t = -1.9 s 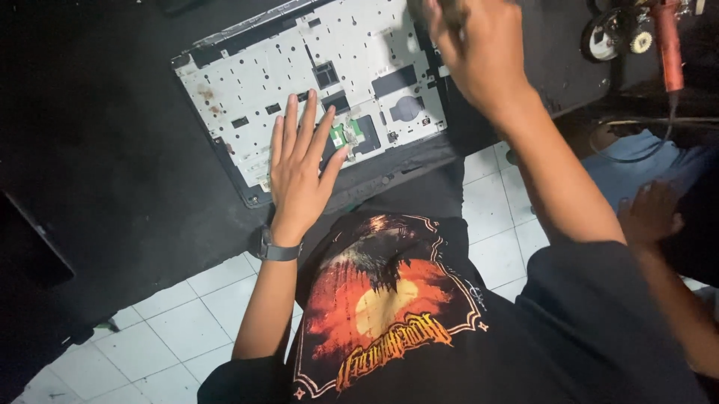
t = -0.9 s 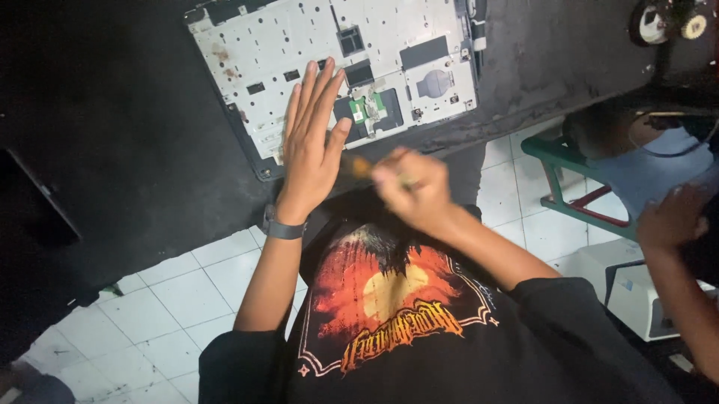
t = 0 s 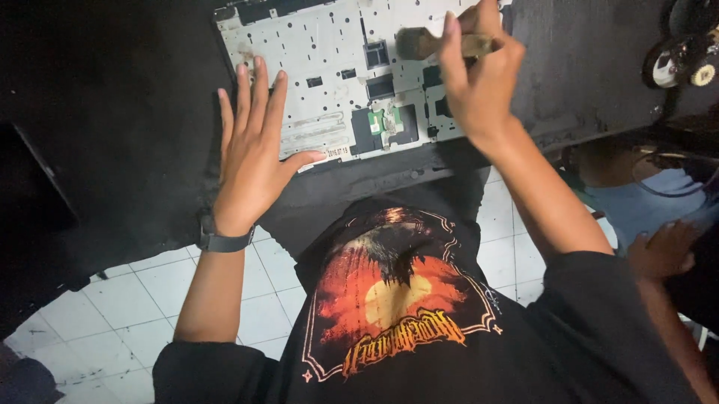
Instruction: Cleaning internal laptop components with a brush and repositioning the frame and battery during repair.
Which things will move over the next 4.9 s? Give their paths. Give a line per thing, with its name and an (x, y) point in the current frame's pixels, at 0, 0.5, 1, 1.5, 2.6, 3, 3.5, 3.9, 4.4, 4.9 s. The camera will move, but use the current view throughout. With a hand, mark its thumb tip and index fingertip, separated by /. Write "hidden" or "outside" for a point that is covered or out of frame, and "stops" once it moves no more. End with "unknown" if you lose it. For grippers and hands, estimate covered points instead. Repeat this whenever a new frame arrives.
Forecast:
wooden-handled paintbrush: (440, 45) (341, 122) (311, 118) (246, 80) (446, 65) (485, 25) (499, 127) (384, 169) (396, 114) (356, 106)
left hand: (325, 153)/(285, 74) (313, 158)/(283, 76) (301, 157)/(249, 67) (299, 164)/(209, 56) (294, 166)/(251, 58) stops
right hand: (441, 48)/(438, 63) (342, 118)/(362, 113) (310, 116)/(328, 117) (226, 115)/(245, 101) (445, 71)/(455, 87) (469, 22)/(476, 36) (508, 121)/(521, 141) (390, 172)/(415, 185) (397, 111)/(408, 126) (332, 125)/(348, 145)

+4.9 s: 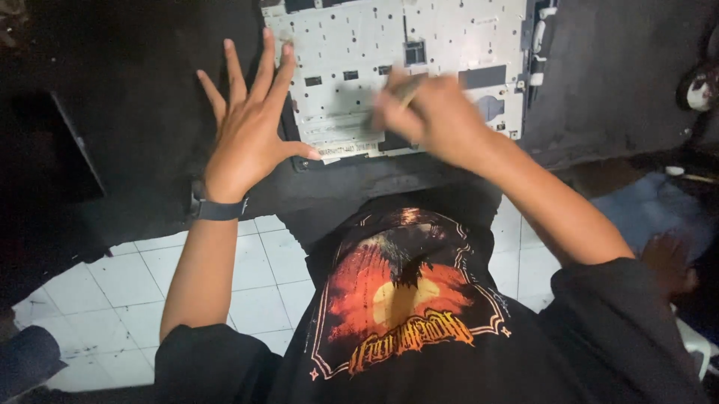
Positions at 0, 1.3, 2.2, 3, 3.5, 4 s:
wooden-handled paintbrush: (395, 99) (484, 27) (447, 86) (575, 15) (638, 103) (628, 20)
left hand: (322, 157)/(291, 46) (320, 155)/(290, 43) (320, 156)/(290, 44) (323, 154)/(293, 43) (324, 153)/(295, 42) (325, 149)/(308, 60)
right hand: (370, 115)/(381, 137) (480, 13)/(488, 34) (447, 76)/(463, 93) outside/(574, 11) (653, 52)/(652, 109) outside/(646, 5)

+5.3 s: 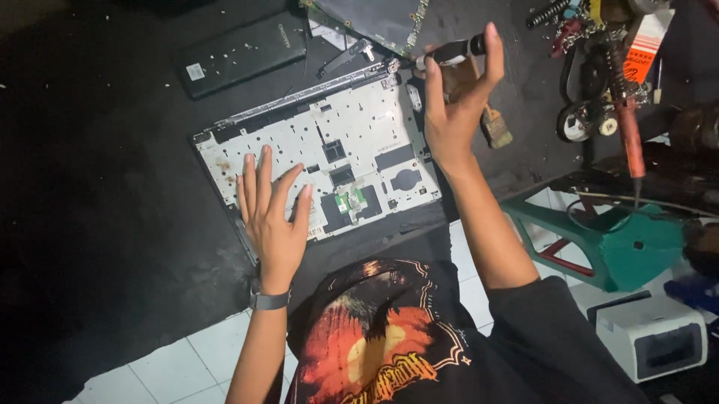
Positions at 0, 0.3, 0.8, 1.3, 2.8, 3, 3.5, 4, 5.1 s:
black and white screwdriver: (449, 53) (440, 52) (434, 48) (423, 45) (410, 60) (413, 60) (415, 57) (422, 55) (424, 58)
right hand: (433, 62)/(492, 33) (429, 65)/(478, 40) (422, 61)/(467, 33) (409, 56)/(452, 19) (397, 59)/(436, 34) (403, 64)/(438, 35) (405, 62)/(436, 32) (407, 60)/(446, 31) (401, 63)/(450, 15)

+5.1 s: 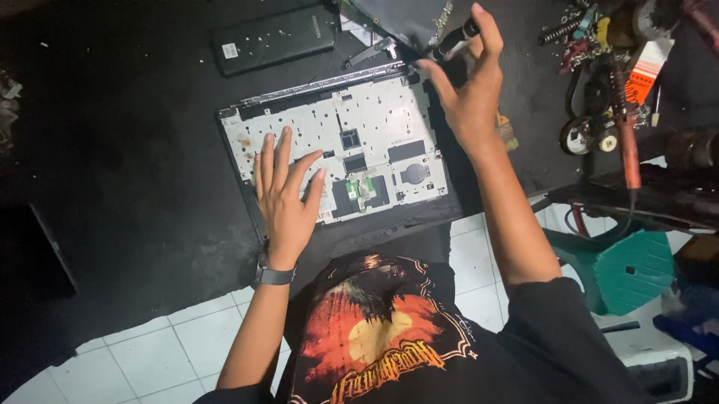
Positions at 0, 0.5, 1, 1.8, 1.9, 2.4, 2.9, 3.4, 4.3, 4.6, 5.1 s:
black and white screwdriver: (452, 44) (449, 43) (450, 42) (511, 90) (507, 105) (475, 144) (422, 154) (422, 150) (223, 80) (224, 78) (219, 89)
left hand: (323, 170)/(323, 152) (322, 171)/(322, 153) (322, 171)/(322, 152) (324, 170)/(323, 152) (341, 171)/(339, 153) (366, 163)/(369, 153) (285, 37)/(289, 30) (290, 117)/(290, 103) (291, 175)/(276, 156) (290, 175)/(276, 157) (289, 176)/(276, 165)
right hand: (424, 58)/(475, 13) (423, 57)/(469, 13) (424, 59)/(471, 16) (470, 97)/(576, 70) (463, 114)/(572, 83) (433, 150)/(529, 124) (398, 164)/(449, 132) (402, 163)/(460, 134) (218, 102)/(224, 54) (220, 103)/(226, 54) (216, 110)/(216, 66)

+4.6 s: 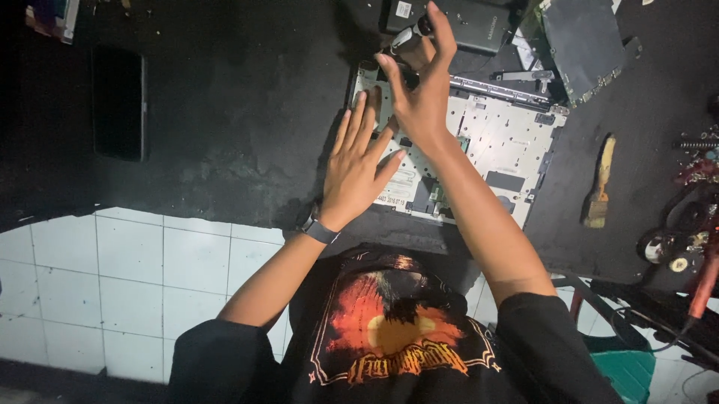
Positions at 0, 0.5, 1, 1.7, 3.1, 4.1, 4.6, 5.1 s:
black and white screwdriver: (408, 35) (402, 43) (382, 53) (368, 50) (381, 33) (374, 41) stops
right hand: (382, 55)/(432, 15) (379, 59)/(424, 22) (369, 65)/(398, 25) (368, 64)/(373, 15) (366, 58)/(385, 7) (367, 61)/(374, 14) (366, 60)/(375, 15) (366, 58)/(380, 20)

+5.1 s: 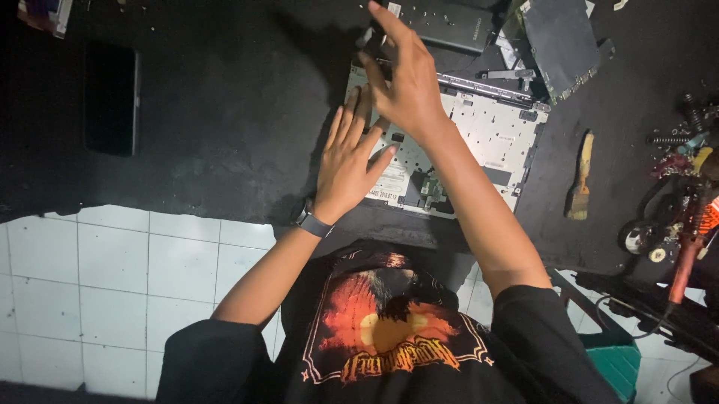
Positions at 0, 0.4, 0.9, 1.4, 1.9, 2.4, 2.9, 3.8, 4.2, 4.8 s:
black and white screwdriver: (368, 35) (370, 44) (365, 38) (371, 45) (458, 43) (537, 138) (574, 171) (598, 218) (582, 168) (576, 175)
left hand: (393, 146)/(386, 123) (392, 146)/(390, 115) (393, 145)/(392, 111) (393, 145)/(391, 114) (395, 145)/(396, 112) (458, 161)/(457, 154) (450, 79)/(453, 75) (438, 27)/(437, 24) (404, 190)/(423, 147) (437, 172)/(443, 127)
right hand: (358, 52)/(373, 13) (352, 56)/(369, 10) (354, 57)/(365, 9) (362, 57)/(378, 7) (417, 57)/(501, 13) (497, 140)/(594, 115) (536, 166)/(624, 164) (569, 208)/(649, 214) (566, 179)/(592, 154) (463, 161)/(492, 124)

